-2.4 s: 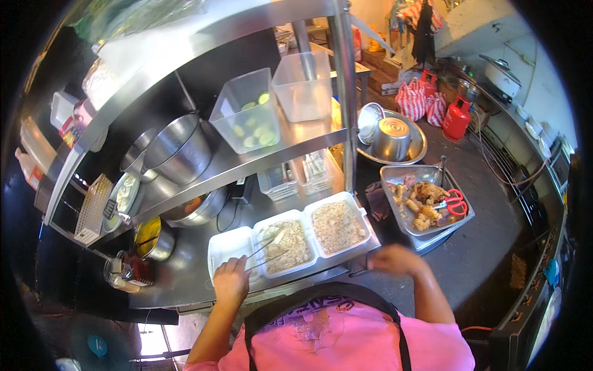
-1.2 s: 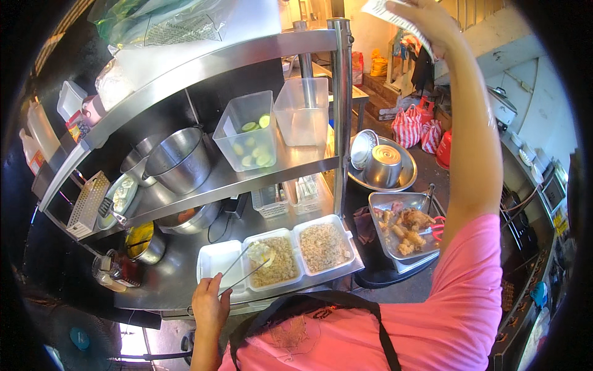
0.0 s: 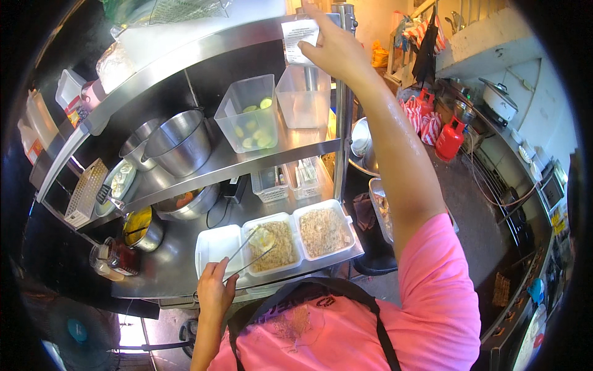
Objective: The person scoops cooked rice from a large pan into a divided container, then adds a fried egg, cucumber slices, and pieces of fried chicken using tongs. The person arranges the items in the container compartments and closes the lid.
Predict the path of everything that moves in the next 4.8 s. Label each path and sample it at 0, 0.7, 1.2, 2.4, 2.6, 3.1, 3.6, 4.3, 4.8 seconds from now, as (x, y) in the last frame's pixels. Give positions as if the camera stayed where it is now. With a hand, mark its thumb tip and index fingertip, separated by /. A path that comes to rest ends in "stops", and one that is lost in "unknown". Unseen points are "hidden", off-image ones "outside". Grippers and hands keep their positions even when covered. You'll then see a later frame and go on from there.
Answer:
metal tongs: (242, 259) (236, 257) (229, 264) (93, 194) (98, 191) (107, 177) (88, 169) (268, 224) (277, 238)
paper order receipt: (300, 42) (313, 61) (372, 69) stops
round fried egg: hidden hidden hidden hidden hidden hidden hidden (306, 211) (308, 224)
left hand: (235, 279)/(226, 262) (227, 277)/(218, 260) (216, 279)/(213, 274) (93, 199)/(91, 192) (107, 187)/(106, 183) (105, 178)/(105, 179) (78, 178)/(77, 173) (258, 229)/(264, 223) (262, 252)/(260, 237)
right hand: (313, 46)/(316, 22) (313, 96)/(312, 89) (285, 238)/(284, 231) (262, 247)/(259, 236) (258, 253)/(257, 242) (264, 259)/(264, 247) (270, 253)/(270, 240) (339, 247)/(341, 239) (326, 232)/(325, 225)

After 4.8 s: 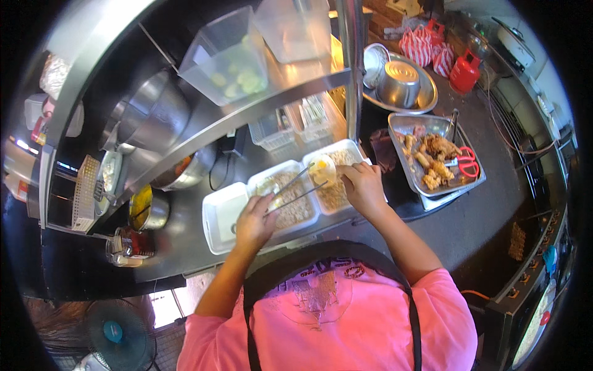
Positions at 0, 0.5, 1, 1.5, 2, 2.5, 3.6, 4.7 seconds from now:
metal tongs: (288, 193) (298, 157) (419, 53) (356, 15) (353, 8) (358, 9) (352, 26) (365, 7)
paper order receipt: outside outside outside outside (263, 2) (260, 2) (304, 17) outside
left hand: (273, 211)/(269, 195) (293, 201)/(288, 171) unknown
right hand: (343, 180)/(341, 172) (292, 188)/(293, 166) (399, 40)/(379, 38) outside (302, 18)/(323, 5) (303, 20)/(324, 6) (318, 20)/(330, 8) (312, 12)/(334, 2)

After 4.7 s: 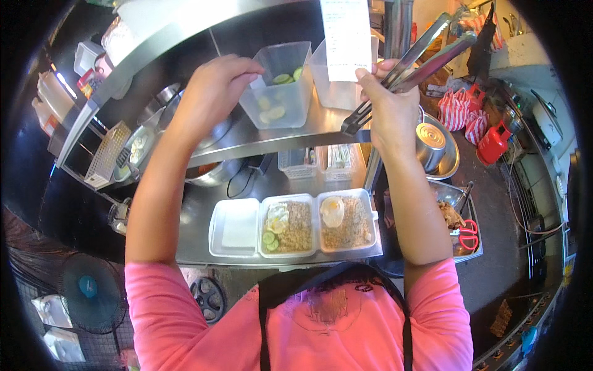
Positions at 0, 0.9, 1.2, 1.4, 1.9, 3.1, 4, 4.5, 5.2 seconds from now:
metal tongs: (406, 77) (407, 70) (408, 74) (420, 123) (353, 213) (413, 229) (464, 205) (446, 195) (440, 198)
paper order receipt: (347, 37) (336, 31) (337, 31) hidden hidden hidden hidden hidden hidden
cucumber slices: hidden hidden (279, 72) (253, 75) (329, 236) hidden hidden hidden hidden
left hand: (250, 76)/(255, 70) (275, 119)/(288, 106) (271, 94)/(276, 82) (248, 77)/(241, 69) (330, 232)/(325, 226) (369, 238)/(373, 221) (439, 209)/(445, 199) (420, 195)/(420, 185) (402, 201)/(406, 188)
right hand: (359, 70)/(381, 65) (354, 72)/(375, 66) (355, 72)/(376, 66) (383, 109)/(399, 100) (346, 235)/(354, 228) (393, 218)/(383, 215) (464, 224)/(465, 218) (456, 230)/(455, 227) (457, 226)/(455, 223)

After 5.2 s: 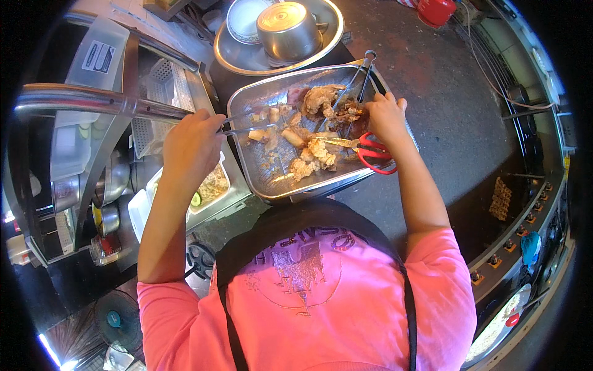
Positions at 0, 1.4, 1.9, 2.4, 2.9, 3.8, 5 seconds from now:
metal tongs: (239, 123) (255, 133) (247, 156) (237, 188) (237, 188) (296, 151) (358, 93)
small golden fried piece: hidden (249, 103) (164, 319) hidden hidden (406, 176) (426, 192)
left hand: (220, 138)/(222, 117) (281, 139)/(279, 124) (262, 172)/(262, 145) (210, 213)/(204, 197) (213, 208)/(209, 193) (294, 157)/(279, 140) (344, 110)/(346, 107)
right hand: (374, 117)/(369, 112) (272, 100)/(259, 88) (171, 333)/(142, 288) outside outside (428, 183)/(400, 172) (442, 196)/(423, 190)

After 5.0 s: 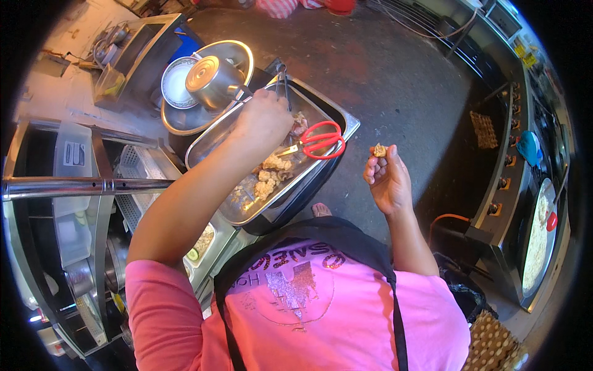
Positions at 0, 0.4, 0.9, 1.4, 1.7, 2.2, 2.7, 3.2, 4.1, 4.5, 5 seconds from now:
metal tongs: (259, 102) (241, 99) (146, 205) (131, 290) (137, 296) (135, 303) (138, 289) (157, 207) (260, 109) (227, 134) (263, 121)
small golden fried piece: (379, 151) (378, 151) hidden hidden hidden hidden (167, 226) (287, 198) (361, 163) (347, 147) (354, 155)
pinkish meat slice: hidden (302, 100) (226, 136) (168, 222) (168, 235) (161, 250) stops
left hand: (273, 123)/(273, 120) (233, 103)/(236, 100) (156, 199)/(157, 186) (145, 285)/(142, 278) (153, 286)/(149, 278) (152, 292)/(146, 283) (153, 283)/(147, 275) (171, 213)/(164, 193) (250, 116)/(252, 112) (209, 148)/(213, 140) (262, 130)/(262, 128)
right hand: (395, 145)/(375, 151) (393, 147)/(374, 150) (230, 143)/(231, 142) (157, 224)/(159, 221) (156, 240)/(159, 237) (165, 244)/(163, 248) (170, 231)/(160, 229) (286, 201)/(287, 182) (367, 163)/(368, 152) (351, 144)/(349, 135) (357, 155)/(355, 142)

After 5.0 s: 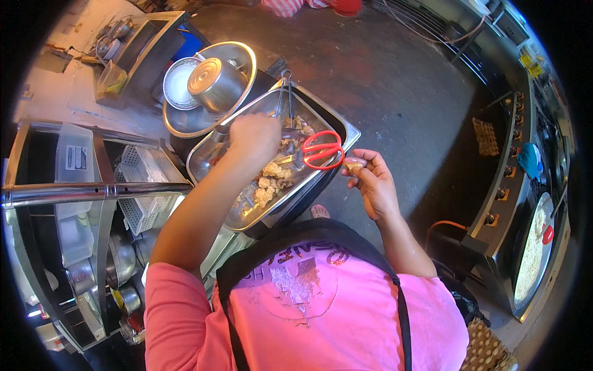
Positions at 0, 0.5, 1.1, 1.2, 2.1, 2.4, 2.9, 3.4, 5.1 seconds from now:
metal tongs: (264, 133) (203, 143) (141, 277) (146, 278) (137, 255) (170, 198) (271, 126) (238, 119) (132, 250)
small golden fried piece: (353, 166) (341, 171) (207, 235) (194, 246) (191, 246) (262, 236) (340, 205) (343, 199) (255, 242)
pinkish meat slice: hidden (264, 128) (167, 251) (170, 251) (162, 263) stops
pinkish meat slice: hidden hidden hidden hidden hidden hidden (304, 127) (295, 116) (159, 265)
left hand: (263, 138)/(262, 136) (188, 153)/(193, 144) (138, 282)/(136, 277) (143, 283)/(143, 280) (136, 268)/(128, 254) (160, 216)/(155, 197) (282, 138)/(281, 135) (225, 126)/(231, 121) (126, 265)/(121, 248)
right hand: (356, 167)/(355, 153) (344, 171)/(343, 155) (207, 235)/(203, 223) (195, 246)/(191, 237) (197, 241)/(187, 236) (266, 232)/(267, 232) (340, 209)/(345, 206) (345, 202)/(349, 197) (259, 247)/(256, 235)

